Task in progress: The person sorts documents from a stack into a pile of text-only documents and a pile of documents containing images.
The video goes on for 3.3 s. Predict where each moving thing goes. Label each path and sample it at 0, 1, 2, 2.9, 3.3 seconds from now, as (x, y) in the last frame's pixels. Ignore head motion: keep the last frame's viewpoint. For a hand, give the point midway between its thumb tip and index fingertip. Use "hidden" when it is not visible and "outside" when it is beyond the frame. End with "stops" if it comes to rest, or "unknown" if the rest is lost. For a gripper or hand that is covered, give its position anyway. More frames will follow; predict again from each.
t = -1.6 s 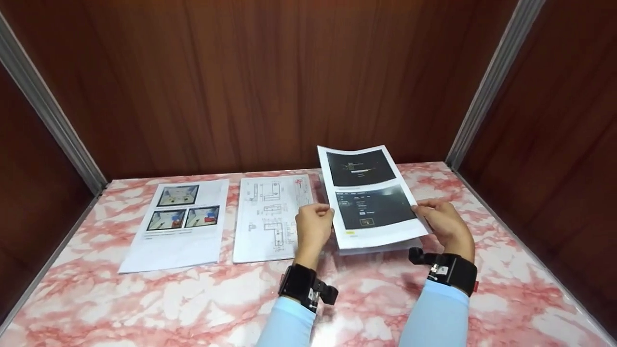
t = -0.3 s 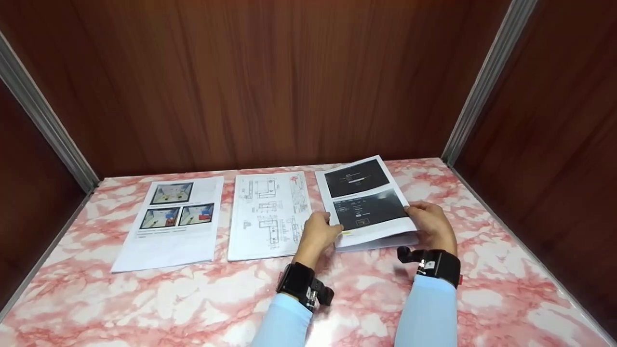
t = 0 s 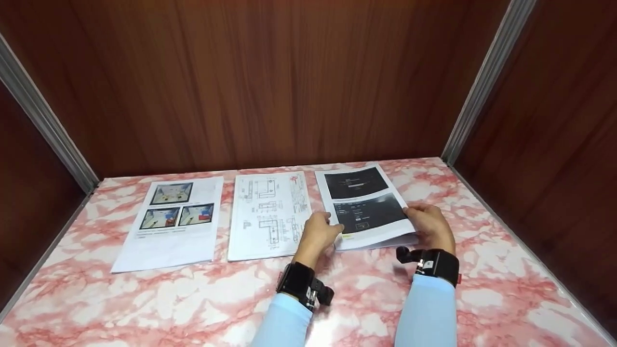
left hand: (340, 216) (340, 216) (340, 216) (341, 188) (319, 180)
right hand: (408, 205) (414, 203) (412, 204) (416, 178) (383, 161)

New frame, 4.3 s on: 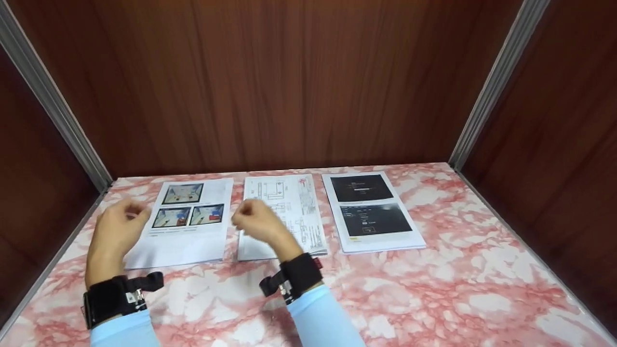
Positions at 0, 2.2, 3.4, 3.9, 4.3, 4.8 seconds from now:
sheet with three color photos: (185, 219) (191, 219) (191, 219) (193, 219) (189, 233) (207, 238)
left hand: (154, 204) (156, 229) (155, 229) unknown
right hand: (238, 215) (219, 233) (224, 228) (232, 223) (237, 233) (252, 235)

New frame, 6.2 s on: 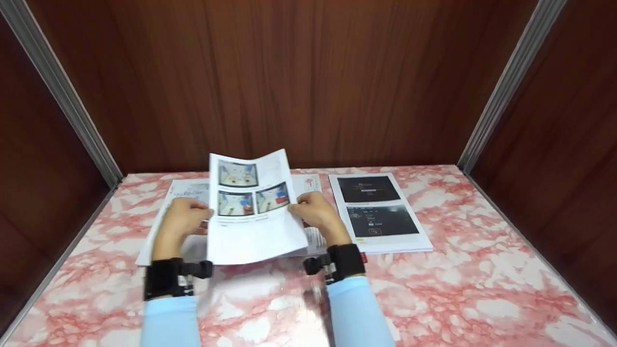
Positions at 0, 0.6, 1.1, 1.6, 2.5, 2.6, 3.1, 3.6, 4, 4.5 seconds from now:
sheet with three color photos: (253, 205) (345, 190) (377, 196) (380, 198) (378, 207) stops
left hand: (217, 207) (311, 195) (344, 198) (349, 209) (352, 226) (352, 226) (353, 220) (352, 219) (348, 208) unknown
right hand: (297, 206) (388, 189) (419, 196) (422, 201) (417, 205) (418, 205) (423, 204) (422, 204) (429, 196) unknown

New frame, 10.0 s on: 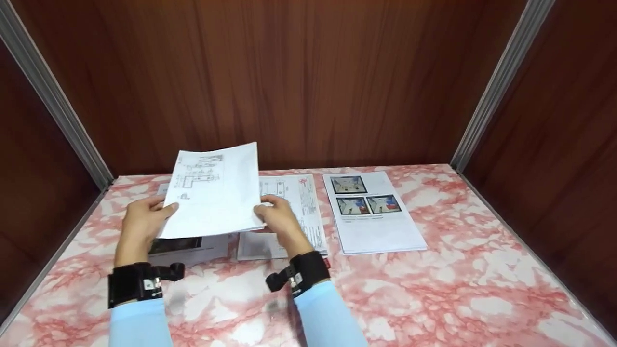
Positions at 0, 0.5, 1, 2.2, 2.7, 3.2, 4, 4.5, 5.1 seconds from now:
sheet with small technical drawing: (214, 192) (265, 189) (285, 195) (285, 210) stops
left hand: (179, 196) (229, 190) (248, 199) (251, 213) (252, 215) (249, 218) (246, 217) (247, 217) (248, 210)
right hand: (260, 203) (308, 198) (324, 206) (322, 220) (324, 222) (327, 220) (328, 216) (324, 214) (320, 205)

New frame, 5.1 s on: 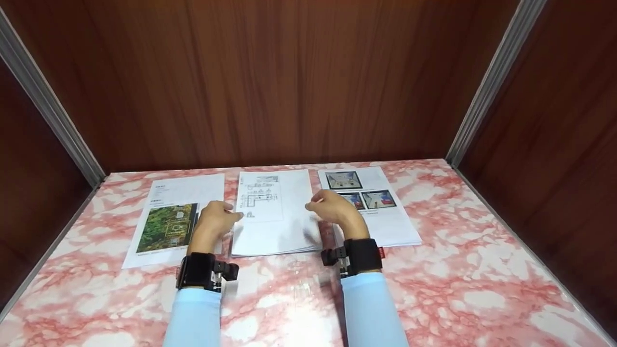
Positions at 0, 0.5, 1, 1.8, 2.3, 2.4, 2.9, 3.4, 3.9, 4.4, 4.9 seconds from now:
sheet with green aerial photo: (178, 217) (178, 217) (180, 216) (178, 217) (183, 225) (183, 226) (185, 226) (203, 203) (243, 189) (275, 183) (293, 186)
left hand: (241, 206) (188, 191) (143, 236) (138, 246) (141, 252) (141, 251) (145, 244) (174, 215) (215, 199) (249, 197) (266, 200)
right hand: (314, 201) (257, 192) (214, 220) (212, 224) (217, 231) (219, 233) (230, 227) (250, 205) (292, 194) (320, 194) (339, 195)

